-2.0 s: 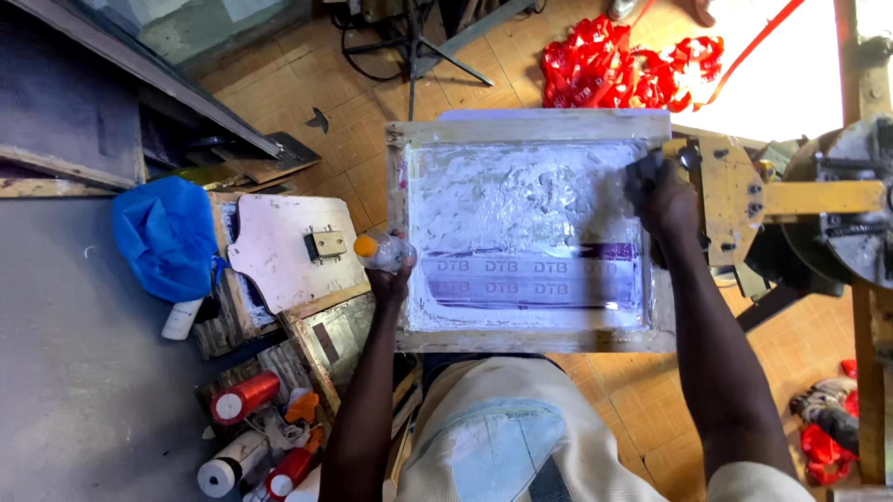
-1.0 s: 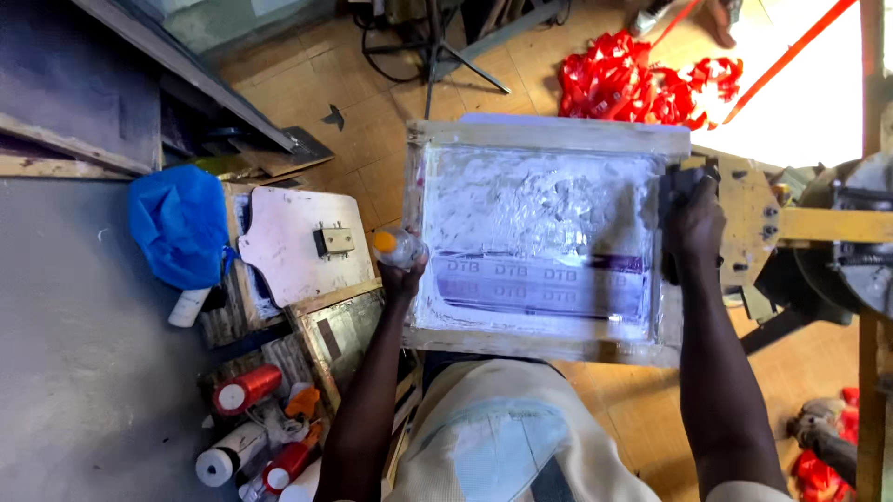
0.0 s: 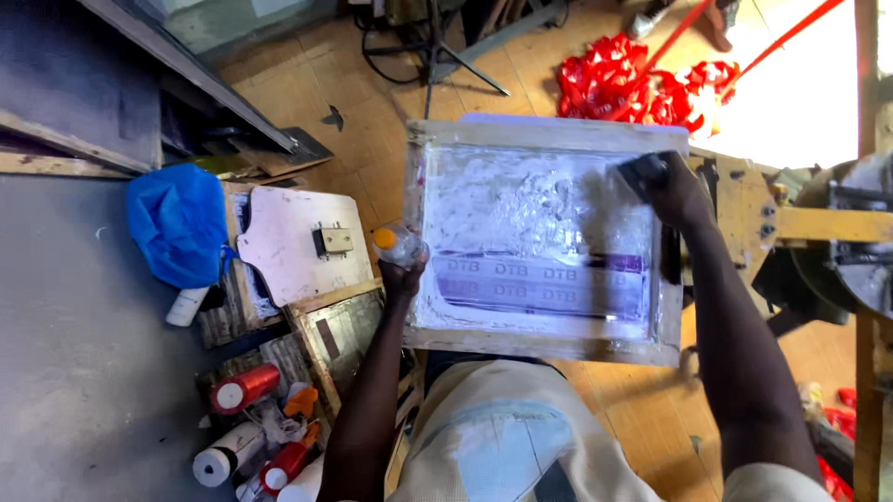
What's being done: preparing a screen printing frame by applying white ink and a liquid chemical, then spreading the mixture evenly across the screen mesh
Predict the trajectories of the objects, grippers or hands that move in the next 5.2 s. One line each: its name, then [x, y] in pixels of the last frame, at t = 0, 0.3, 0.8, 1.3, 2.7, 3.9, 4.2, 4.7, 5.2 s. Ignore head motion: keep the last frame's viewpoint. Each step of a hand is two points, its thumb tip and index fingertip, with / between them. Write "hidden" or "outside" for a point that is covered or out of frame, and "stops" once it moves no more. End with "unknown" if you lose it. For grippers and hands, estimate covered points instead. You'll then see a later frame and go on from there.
small dark ink scraper: [642, 174] [607, 230] [626, 178] [632, 173] [612, 240] [602, 211] [564, 265] [574, 270] [610, 232]
right hand: [645, 184]/[656, 165] [616, 241]/[609, 221] [640, 191]/[632, 176] [648, 189]/[640, 174] [618, 238]/[636, 230] [611, 233]/[602, 218] [580, 277]/[569, 259] [572, 290]/[569, 267] [610, 241]/[612, 235]

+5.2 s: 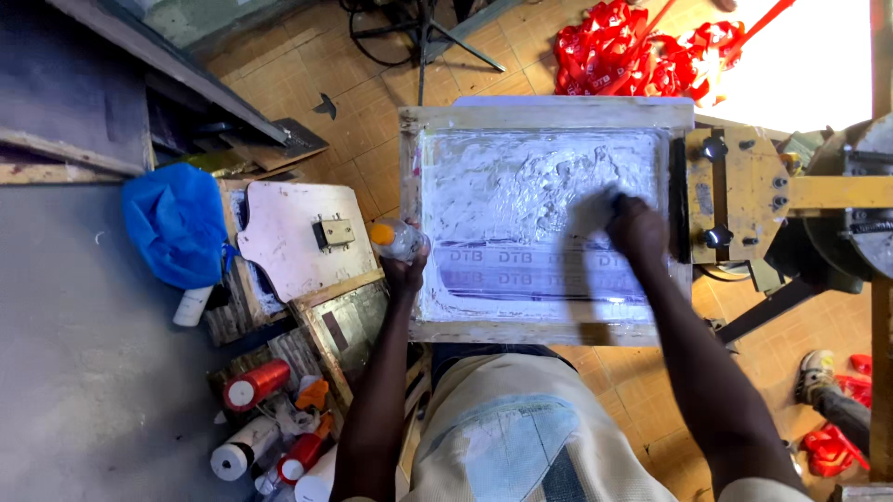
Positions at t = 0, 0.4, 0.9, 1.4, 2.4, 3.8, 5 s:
clear plastic bottle with orange cap: [398, 240] [399, 240] [405, 223] [502, 184] [524, 153] [512, 151] [598, 154]
small dark ink scraper: [615, 204] [641, 191] [654, 195] [667, 182] [663, 186] stops
left hand: [427, 247]/[406, 226] [428, 249]/[408, 229] [433, 241]/[411, 225] [474, 215]/[468, 178] [515, 130]/[512, 124] [509, 129]/[500, 131] [579, 130]/[575, 130]
right hand: [615, 213]/[618, 206] [634, 218]/[639, 208] [654, 210]/[660, 202] [666, 190]/[678, 193] [657, 201]/[671, 193] stops

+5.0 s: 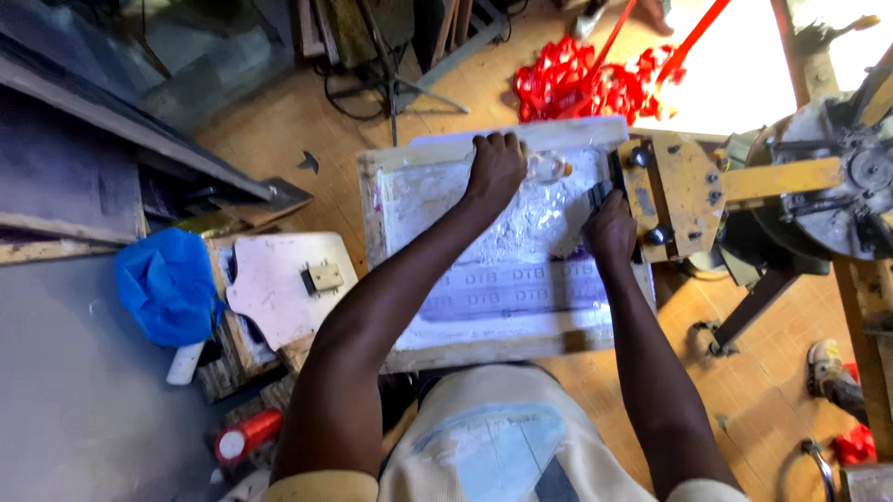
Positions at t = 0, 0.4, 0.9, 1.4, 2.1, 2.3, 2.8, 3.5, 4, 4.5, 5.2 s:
clear plastic bottle with orange cap: [533, 169] [507, 155] [436, 162] [410, 199] [532, 187] [519, 179] [432, 177] [343, 267] stops
small dark ink scraper: [600, 197] [598, 199] [599, 195] [598, 194] [601, 196] [601, 198] [608, 195] [565, 167] [541, 195] [528, 216] [529, 225]
left hand: [512, 149]/[509, 150] [490, 144]/[483, 143] [418, 153]/[415, 157] [394, 193]/[387, 194] [512, 182]/[506, 177] [502, 178]/[495, 169] [424, 211]/[406, 200] [376, 285]/[358, 280] [378, 289]/[361, 282] stops
right hand: [599, 208]/[608, 200] [596, 213]/[609, 200] [595, 210]/[608, 202] [593, 209]/[606, 201] [596, 212]/[608, 202] [598, 210]/[611, 203] [602, 206]/[618, 202] [554, 159]/[569, 157] [554, 200]/[545, 191] [547, 225]/[535, 215] [544, 233]/[537, 223]

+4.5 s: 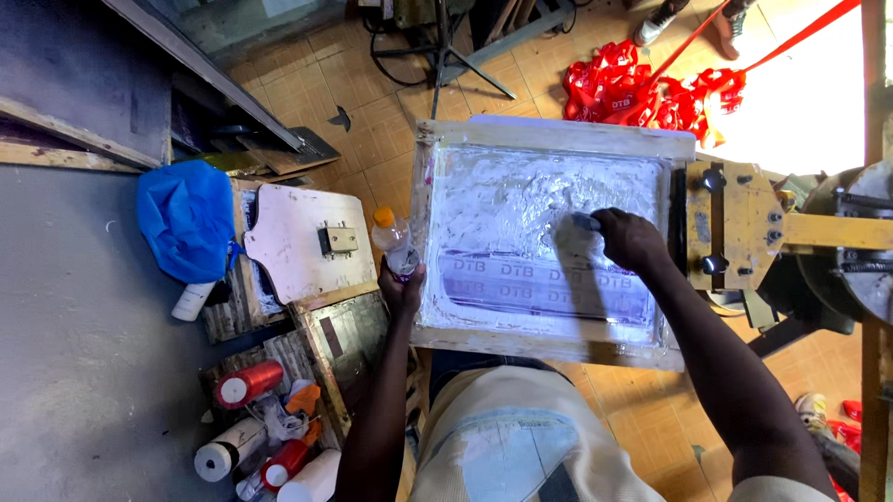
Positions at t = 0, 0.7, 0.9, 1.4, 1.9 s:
small dark ink scraper: [587, 222] [586, 231] [591, 230] [580, 210] [612, 202]
right hand: [606, 234]/[594, 221] [601, 241]/[594, 230] [604, 239]/[596, 230] [597, 219]/[591, 203] [629, 218]/[622, 203]

